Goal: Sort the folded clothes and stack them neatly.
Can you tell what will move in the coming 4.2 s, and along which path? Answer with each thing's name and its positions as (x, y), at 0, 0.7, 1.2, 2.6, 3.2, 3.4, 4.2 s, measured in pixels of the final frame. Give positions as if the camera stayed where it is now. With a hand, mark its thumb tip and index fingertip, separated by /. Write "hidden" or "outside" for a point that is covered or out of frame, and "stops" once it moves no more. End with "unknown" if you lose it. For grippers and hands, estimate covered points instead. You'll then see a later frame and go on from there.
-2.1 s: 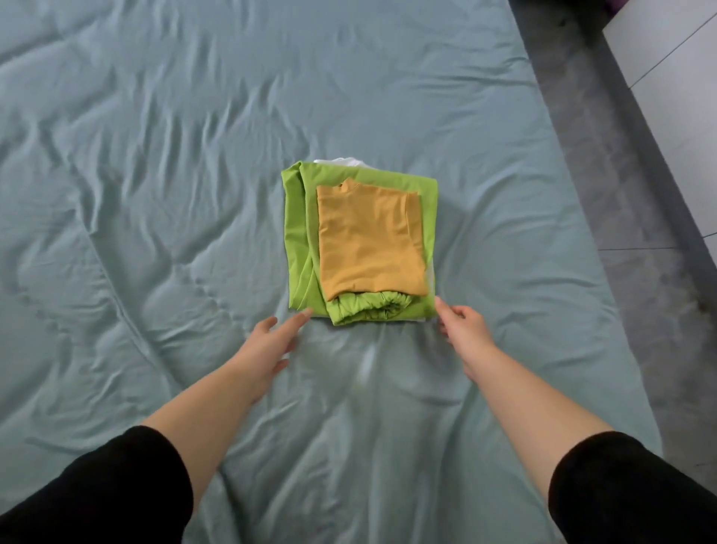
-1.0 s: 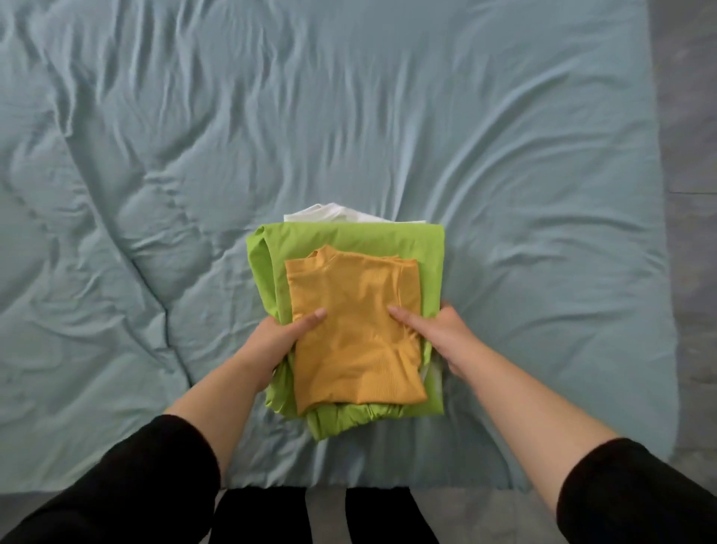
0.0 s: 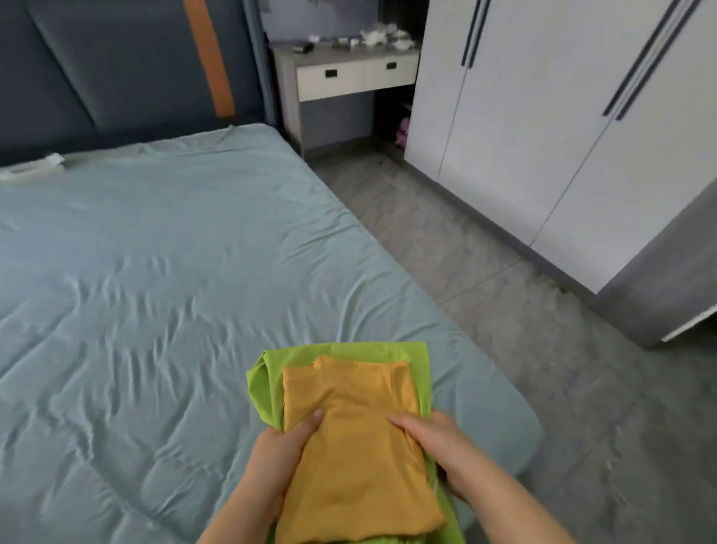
orange, green and white folded clothes stack: (354, 443) outside outside outside (558, 125) (520, 118) (393, 82)
left hand: (322, 415)/(310, 424) (677, 433)/(603, 414) outside (692, 168)/(673, 181) (538, 117)/(521, 137) (501, 112)/(487, 131) (383, 81)/(374, 103)
right hand: (388, 421)/(388, 415) outside outside outside/(713, 188) (564, 129)/(557, 132) (526, 120)/(519, 123) (395, 83)/(392, 93)

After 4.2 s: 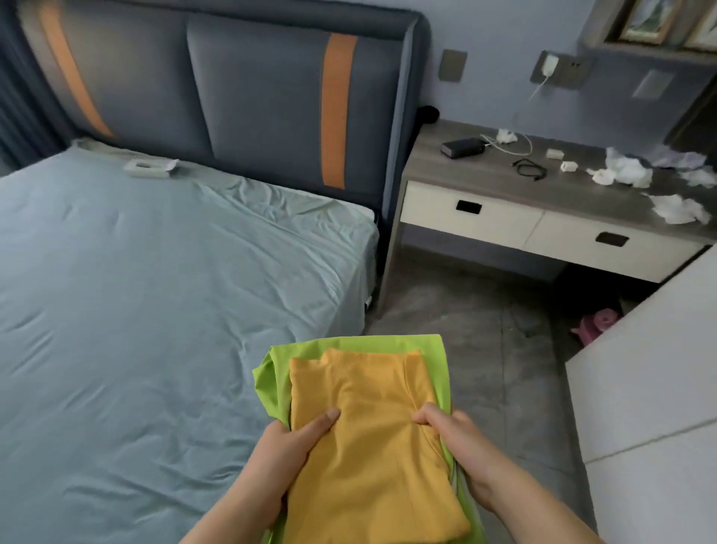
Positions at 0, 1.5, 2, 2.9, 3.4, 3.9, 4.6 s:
orange, green and white folded clothes stack: (366, 440) (251, 376) (260, 383) (249, 378) (249, 378) (249, 378) hidden
left hand: (340, 411)/(314, 421) (244, 393)/(232, 409) (257, 413)/(262, 427) (264, 413)/(229, 401) (198, 432)/(188, 444) outside/(328, 543) outside
right hand: (409, 419)/(410, 417) (257, 355)/(255, 355) (277, 354)/(286, 357) (277, 366)/(261, 361) (230, 352)/(237, 356) (276, 431)/(284, 426) outside

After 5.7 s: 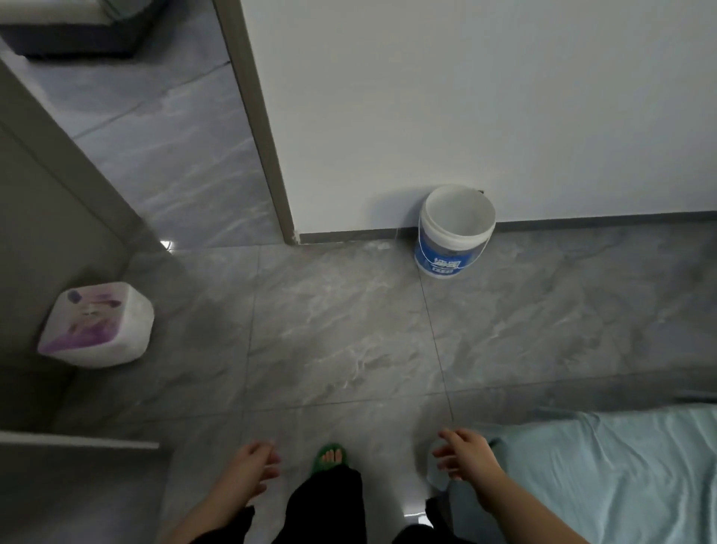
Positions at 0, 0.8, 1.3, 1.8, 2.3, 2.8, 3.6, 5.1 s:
left hand: (272, 447)/(277, 455) (440, 243)/(445, 245) (524, 192)/(526, 194) (641, 178)/(639, 181) outside outside outside outside
right hand: (442, 438)/(438, 448) (559, 343)/(550, 345) (624, 273)/(613, 274) (683, 288)/(672, 286) outside outside outside outside

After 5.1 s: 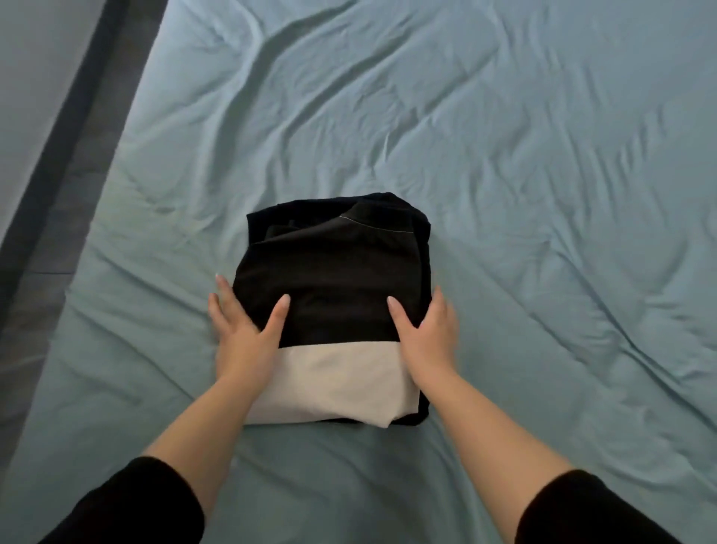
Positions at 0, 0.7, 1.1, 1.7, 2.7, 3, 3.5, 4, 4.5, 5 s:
black and white folded clothes stack: (334, 313) outside outside hidden hidden hidden hidden hidden hidden outside
left hand: (288, 296)/(224, 272) (291, 525)/(275, 515) outside unknown
right hand: (390, 296)/(431, 281) outside/(439, 539) unknown

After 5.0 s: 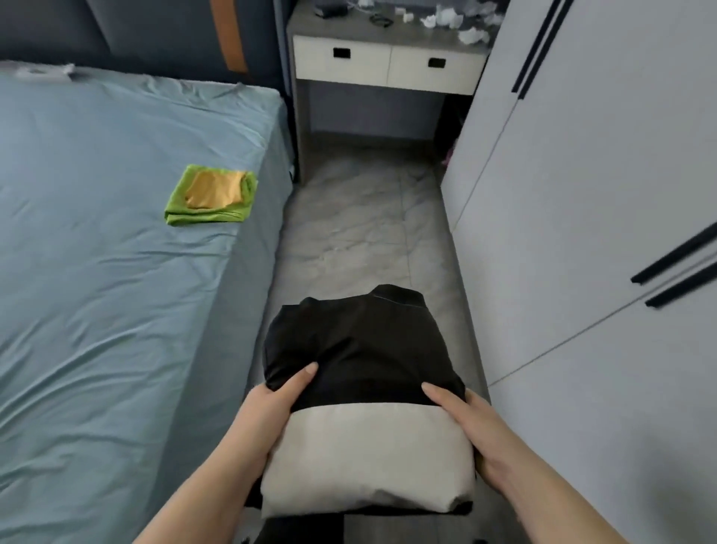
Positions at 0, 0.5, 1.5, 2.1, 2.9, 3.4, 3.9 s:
black and white folded clothes stack: (365, 403) (300, 236) (244, 127) (190, 119) (207, 174) (212, 181) (212, 181)
left hand: (317, 366)/(313, 383) (258, 213)/(261, 234) (211, 125)/(218, 146) (164, 121)/(173, 140) (196, 183)/(202, 202) (205, 174)/(186, 171) (229, 186)/(202, 190)
right hand: (423, 389)/(422, 385) (338, 217)/(341, 229) (254, 102)/(256, 115) (193, 95)/(196, 106) (216, 155)/(211, 154) (207, 173)/(191, 173) (232, 167)/(215, 166)

